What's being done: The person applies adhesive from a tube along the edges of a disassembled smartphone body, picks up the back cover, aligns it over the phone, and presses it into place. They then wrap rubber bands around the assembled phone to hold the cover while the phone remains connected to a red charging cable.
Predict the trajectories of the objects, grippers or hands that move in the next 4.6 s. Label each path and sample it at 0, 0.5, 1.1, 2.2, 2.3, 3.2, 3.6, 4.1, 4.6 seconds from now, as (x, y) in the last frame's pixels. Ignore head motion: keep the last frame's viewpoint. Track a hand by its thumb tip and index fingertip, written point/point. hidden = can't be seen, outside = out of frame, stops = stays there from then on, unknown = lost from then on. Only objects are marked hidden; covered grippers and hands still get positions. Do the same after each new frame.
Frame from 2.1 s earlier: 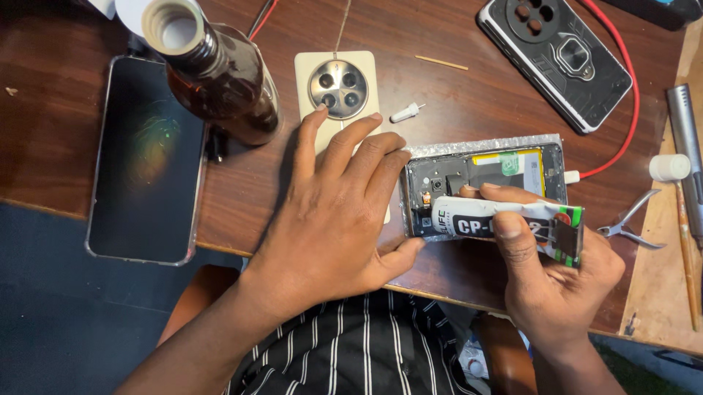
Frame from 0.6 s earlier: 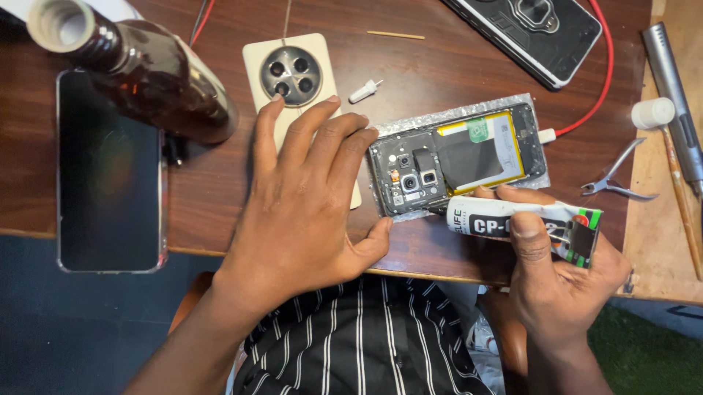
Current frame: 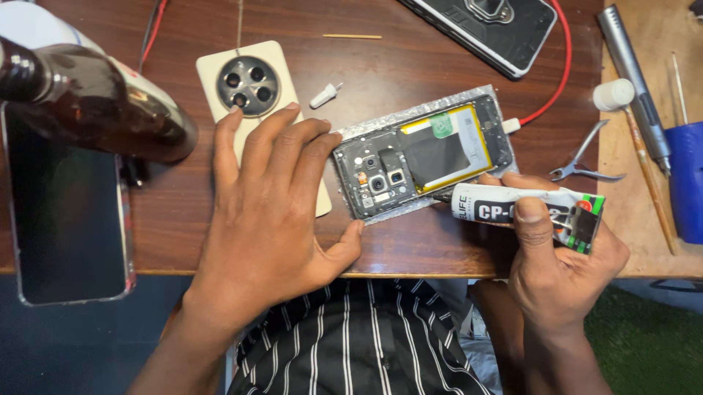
white CP-0002 adhesive tube: (520, 211) (536, 208) (556, 202) (598, 190) (600, 189) (604, 153) (601, 133) (601, 111) (595, 97)
right hand: (523, 199)/(511, 185) (542, 195)/(526, 182) (562, 189)/(551, 171) (610, 173)/(596, 164) (614, 172)/(606, 165) (616, 137)/(609, 127) (614, 114)/(595, 113) (614, 92)/(601, 86) (605, 74)/(589, 76)

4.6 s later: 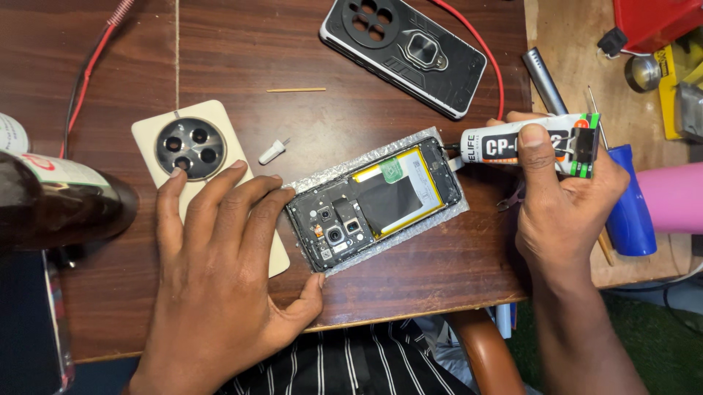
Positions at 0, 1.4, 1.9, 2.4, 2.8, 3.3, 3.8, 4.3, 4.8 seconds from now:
white CP-0002 adhesive tube: (525, 144) (459, 192) (385, 213) (384, 226) (384, 236) (393, 249) (396, 258) (403, 273) (411, 284)
small white glue cap with pin: (271, 153) (271, 153) (258, 148) (261, 171) (264, 193) (268, 225) (270, 235) (276, 246) (283, 255)
left hand: (319, 280)/(280, 195) (239, 198)/(244, 142) (265, 171)/(269, 154) (261, 167)/(266, 121) (243, 220)/(252, 170) (267, 243)/(254, 219) (266, 253)/(257, 227) (268, 260)/(262, 240) (274, 266)/(271, 250)
right hand: (530, 126)/(518, 124) (464, 186)/(456, 160) (378, 207)/(378, 179) (375, 218)/(373, 189) (377, 227)/(375, 201) (384, 242)/(383, 215) (387, 251)/(384, 224) (397, 266)/(394, 238) (407, 274)/(406, 249)

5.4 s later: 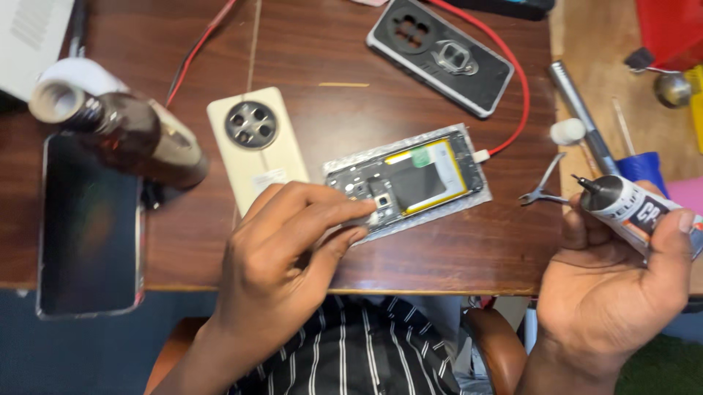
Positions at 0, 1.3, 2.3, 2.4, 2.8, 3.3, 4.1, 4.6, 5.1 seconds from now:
white CP-0002 adhesive tube: (644, 214) (541, 135) (532, 129) (527, 128) (526, 125) (531, 129) (516, 125) (521, 160) (524, 184)
small white glue cap with pin: (371, 218) (367, 209) (358, 206) (359, 206) (358, 208) (359, 208) (356, 206) (362, 185) (411, 191)
left hand: (355, 233)/(363, 204) (358, 223)/(355, 201) (348, 222)/(347, 200) (349, 222)/(347, 200) (349, 223)/(347, 202) (350, 223)/(347, 202) (347, 222)/(343, 201) (354, 201)/(349, 179) (403, 205)/(402, 182)
right hand: (673, 223)/(619, 207) (543, 121)/(536, 118) (534, 119)/(533, 116) (531, 117)/(530, 113) (529, 114)/(529, 107) (533, 118)/(533, 112) (519, 112)/(518, 111) (573, 146)/(527, 143) (568, 170)/(515, 162)

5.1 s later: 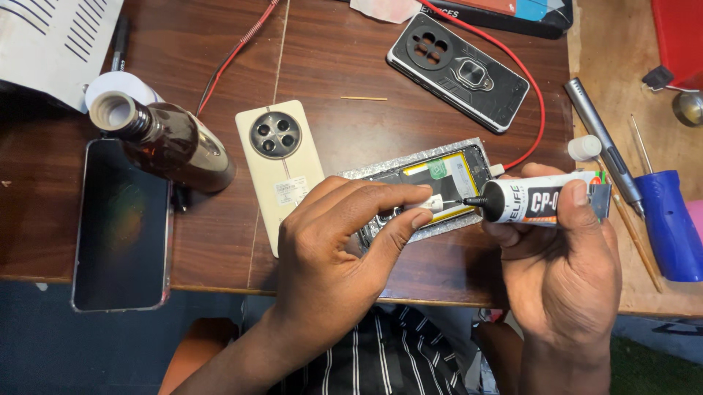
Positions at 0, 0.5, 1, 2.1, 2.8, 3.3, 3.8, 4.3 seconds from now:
white CP-0002 adhesive tube: (543, 201) (532, 231) (523, 279) (580, 198) stops
small white glue cap with pin: (432, 204) (445, 242) (436, 278) hidden hidden hidden hidden hidden
left hand: (422, 217)/(422, 195) (447, 256)/(445, 225) (443, 283)/(438, 271) (376, 256)/(349, 159) (377, 230)/(375, 187) (376, 230)/(373, 185) (377, 231)/(371, 182) (377, 238)/(360, 144)
right hand: (585, 188)/(532, 178) (561, 222)/(524, 206) (548, 273)/(518, 250) (573, 156)/(614, 123) (436, 189)/(425, 166) (427, 186)/(419, 173) (437, 183)/(423, 152) (531, 205)/(528, 184)

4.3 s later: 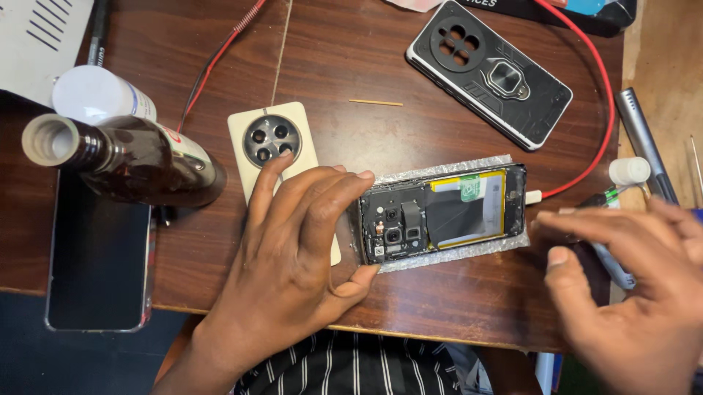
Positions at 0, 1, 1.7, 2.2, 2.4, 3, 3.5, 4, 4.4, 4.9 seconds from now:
cream phone back cover: (281, 172) (302, 255) (422, 326) (422, 369) (430, 367) (436, 384) (436, 380) (435, 375) (436, 378) outside
left hand: (376, 273)/(361, 175) (272, 354)/(277, 332) outside outside/(412, 321) outside/(410, 328) (420, 379)/(408, 333) outside/(409, 347) (404, 361)/(398, 329) outside/(395, 321) outside/(399, 356)
right hand: (557, 249)/(557, 224) (496, 298)/(493, 290) (422, 384)/(420, 316) outside/(420, 339) outside/(428, 339) outside/(433, 356) outside/(431, 347) outside/(429, 337) outside/(432, 339) outside/(439, 357)

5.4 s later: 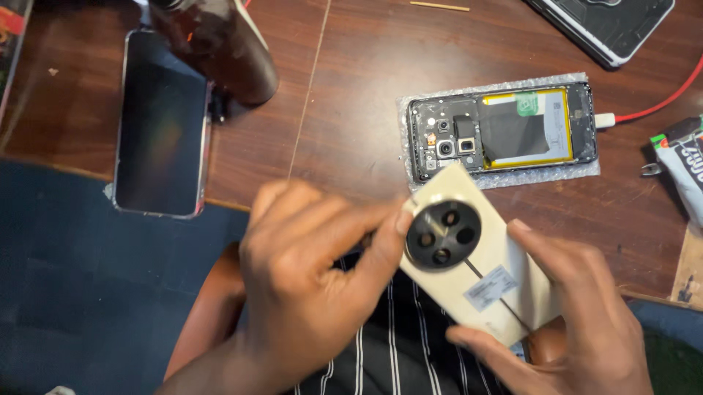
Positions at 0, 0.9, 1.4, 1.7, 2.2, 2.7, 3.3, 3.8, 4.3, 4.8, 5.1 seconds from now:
cream phone back cover: (477, 267) (513, 115) (501, 127) (500, 129) (498, 131) (498, 129) (494, 122) (492, 129) (494, 135) stops
opened smartphone body with battery: (502, 131) (504, 109) (496, 115) (495, 117) (494, 119) (497, 136) (493, 130) (487, 134) (498, 135) stops
left hand: (407, 213)/(401, 208) (443, 185)/(426, 50) (438, 178)/(428, 80) (440, 179)/(428, 82) (433, 172)/(425, 92) (433, 170)/(424, 97) (430, 171)/(419, 96) (424, 174)/(432, 101) (388, 125)/(404, 65) (395, 139)/(384, 134) (401, 37)/outside
right hand: (470, 329)/(526, 230) (564, 171)/(526, 94) (545, 190)/(505, 115) (542, 193)/(505, 116) (543, 195)/(503, 123) (538, 191)/(504, 122) (545, 172)/(534, 88) (584, 187)/(588, 153) (586, 189)/(581, 151) (585, 187)/(579, 155) (579, 187)/(578, 156)

